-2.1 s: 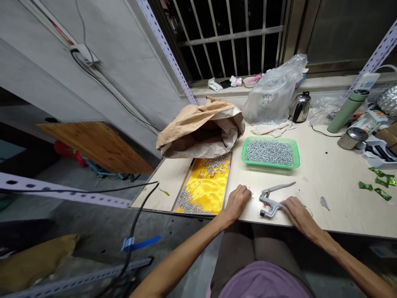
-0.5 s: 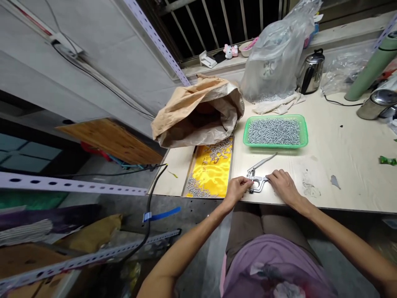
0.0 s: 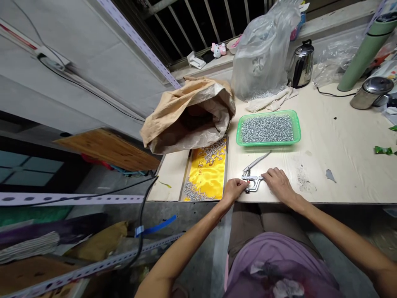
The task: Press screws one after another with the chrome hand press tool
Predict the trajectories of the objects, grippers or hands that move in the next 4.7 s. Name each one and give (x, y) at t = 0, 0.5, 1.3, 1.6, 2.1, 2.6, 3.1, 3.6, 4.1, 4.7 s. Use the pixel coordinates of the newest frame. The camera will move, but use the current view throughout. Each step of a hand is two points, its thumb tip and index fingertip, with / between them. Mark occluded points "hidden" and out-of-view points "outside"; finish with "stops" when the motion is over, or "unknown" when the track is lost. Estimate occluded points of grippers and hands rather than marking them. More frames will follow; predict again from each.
chrome hand press tool: (254, 177) (255, 178) (255, 178) (264, 177) (267, 180) (253, 179) (254, 179) (249, 184) stops
left hand: (249, 182)/(246, 187) (251, 184)/(247, 190) (248, 182)/(247, 185) (265, 185)/(266, 170) (267, 182)/(265, 181) (271, 194)/(274, 184) (280, 201)/(278, 187) (229, 193)/(229, 180) (185, 193)/(181, 186) (183, 197)/(179, 189)
right hand: (266, 177)/(262, 176) (264, 184)/(261, 169) (269, 178)/(269, 170) (270, 186)/(268, 172) (271, 180)/(273, 182) (273, 175)/(273, 170) (241, 189)/(245, 190) (255, 136)/(254, 134) (190, 180)/(189, 182) (190, 198)/(189, 198)

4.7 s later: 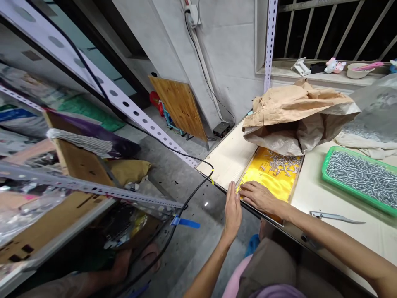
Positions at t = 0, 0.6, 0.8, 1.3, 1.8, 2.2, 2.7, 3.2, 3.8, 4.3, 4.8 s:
chrome hand press tool: (320, 225) (320, 225) (320, 225) (320, 225) (320, 225) (320, 225) (321, 231) (321, 234) (325, 237) stops
small pile of silver screws: (249, 197) (262, 201) (264, 202) (269, 204) stops
left hand: (237, 193)/(234, 180) (237, 195)/(234, 181) (247, 194)/(249, 184) (263, 190)/(264, 191) (272, 174)/(272, 169) (274, 192)/(273, 196) (321, 233)/(312, 235) (311, 235)/(305, 239) (319, 242)/(309, 244) (311, 240)/(309, 245) (315, 244)/(310, 246)
right hand: (244, 199)/(240, 197) (276, 186)/(269, 189) (274, 188)/(268, 191) (277, 191)/(276, 197) (291, 196)/(282, 192) (359, 239)/(343, 229) (352, 252)/(344, 252) (349, 251)/(345, 254) (353, 254)/(347, 259) (355, 257)/(348, 261) (340, 260)/(341, 234)

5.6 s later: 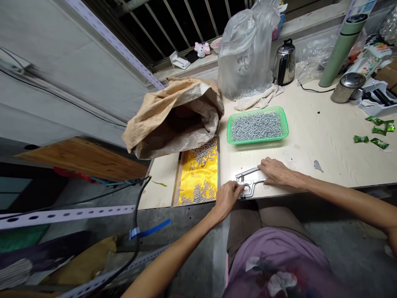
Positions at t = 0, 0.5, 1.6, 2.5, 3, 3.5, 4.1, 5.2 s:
chrome hand press tool: (249, 180) (260, 175) (243, 183) (243, 184) (246, 184) (246, 183) (247, 183) (256, 180)
left hand: (243, 185)/(240, 190) (261, 184)/(262, 170) (275, 196)/(274, 183) (200, 182)/(204, 186) (240, 186)/(237, 189) (238, 189)/(238, 192) (242, 190)/(239, 193) (258, 186)/(260, 168)
right hand: (264, 181)/(262, 173) (268, 183)/(265, 173) (245, 175)/(246, 175) (253, 154)/(251, 152) (261, 186)/(261, 190) (262, 185)/(262, 190) (260, 188)/(258, 184) (262, 186)/(257, 173)

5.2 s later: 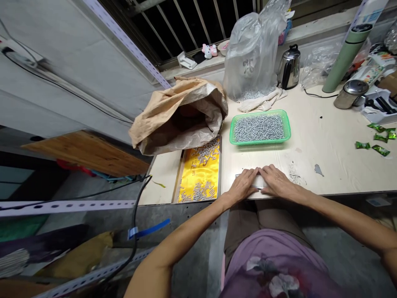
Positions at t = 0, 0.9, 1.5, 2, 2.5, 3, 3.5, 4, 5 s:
chrome hand press tool: (256, 181) (250, 172) (245, 177) (242, 182) (242, 182) (247, 180) (247, 181) (247, 181) (257, 177)
small silver screw: hidden hidden hidden hidden (223, 182) (239, 186) (239, 189) hidden hidden
left hand: (258, 187)/(261, 170) (262, 179)/(262, 168) (270, 213)/(273, 206) (205, 181)/(207, 186) (220, 182)/(222, 182) (238, 186)/(238, 188) (241, 189)/(239, 193) (243, 185)/(243, 182) (257, 184)/(258, 174)
right hand: (262, 188)/(258, 174) (263, 174)/(263, 167) (239, 189)/(241, 191) (230, 170)/(228, 172) (252, 167)/(251, 168) (263, 182)/(261, 185) (259, 188)/(252, 162) (259, 183)/(258, 176) (261, 181)/(261, 174)

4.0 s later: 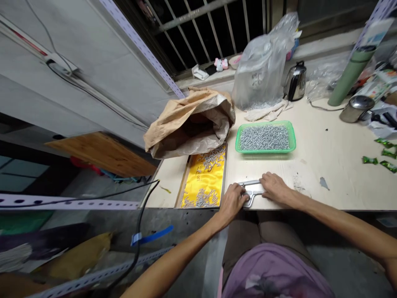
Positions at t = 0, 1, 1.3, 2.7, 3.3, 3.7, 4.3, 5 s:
chrome hand press tool: (251, 190) (260, 187) (245, 190) (245, 191) stops
small silver screw: hidden hidden hidden (233, 191) (240, 197) (241, 200) stops
left hand: (246, 194)/(246, 191) (260, 194)/(261, 184) (271, 209)/(273, 197) (230, 192)/(230, 193) (241, 196)/(240, 201) (244, 200)/(240, 204) stops
right hand: (263, 193)/(262, 186) (265, 191)/(264, 184) (266, 170)/(267, 171) (252, 168)/(253, 167) (263, 194)/(260, 195) (260, 197)/(257, 186) (258, 196)/(255, 179) (258, 196)/(258, 179)

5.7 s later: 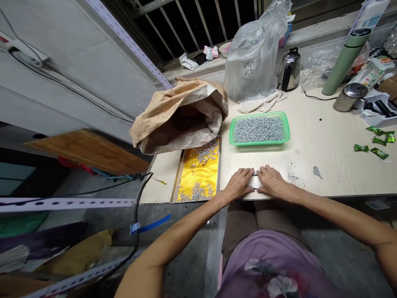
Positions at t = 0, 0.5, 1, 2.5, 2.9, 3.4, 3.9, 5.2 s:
chrome hand press tool: (252, 180) (254, 179) (238, 182) (246, 181) (247, 182) (247, 182) (246, 181) (248, 177)
left hand: (252, 188)/(255, 172) (254, 182)/(254, 182) (267, 204)/(268, 189) (239, 186)/(237, 192) (244, 188)/(239, 194) (245, 192)/(239, 196) (243, 188)/(238, 197) (262, 189)/(263, 177)
right hand: (258, 188)/(258, 176) (258, 182)/(259, 182) (257, 163)/(258, 164) (260, 181)/(259, 183) (262, 181)/(259, 183) (259, 186)/(254, 172) (259, 183)/(255, 171) (263, 180)/(262, 171)

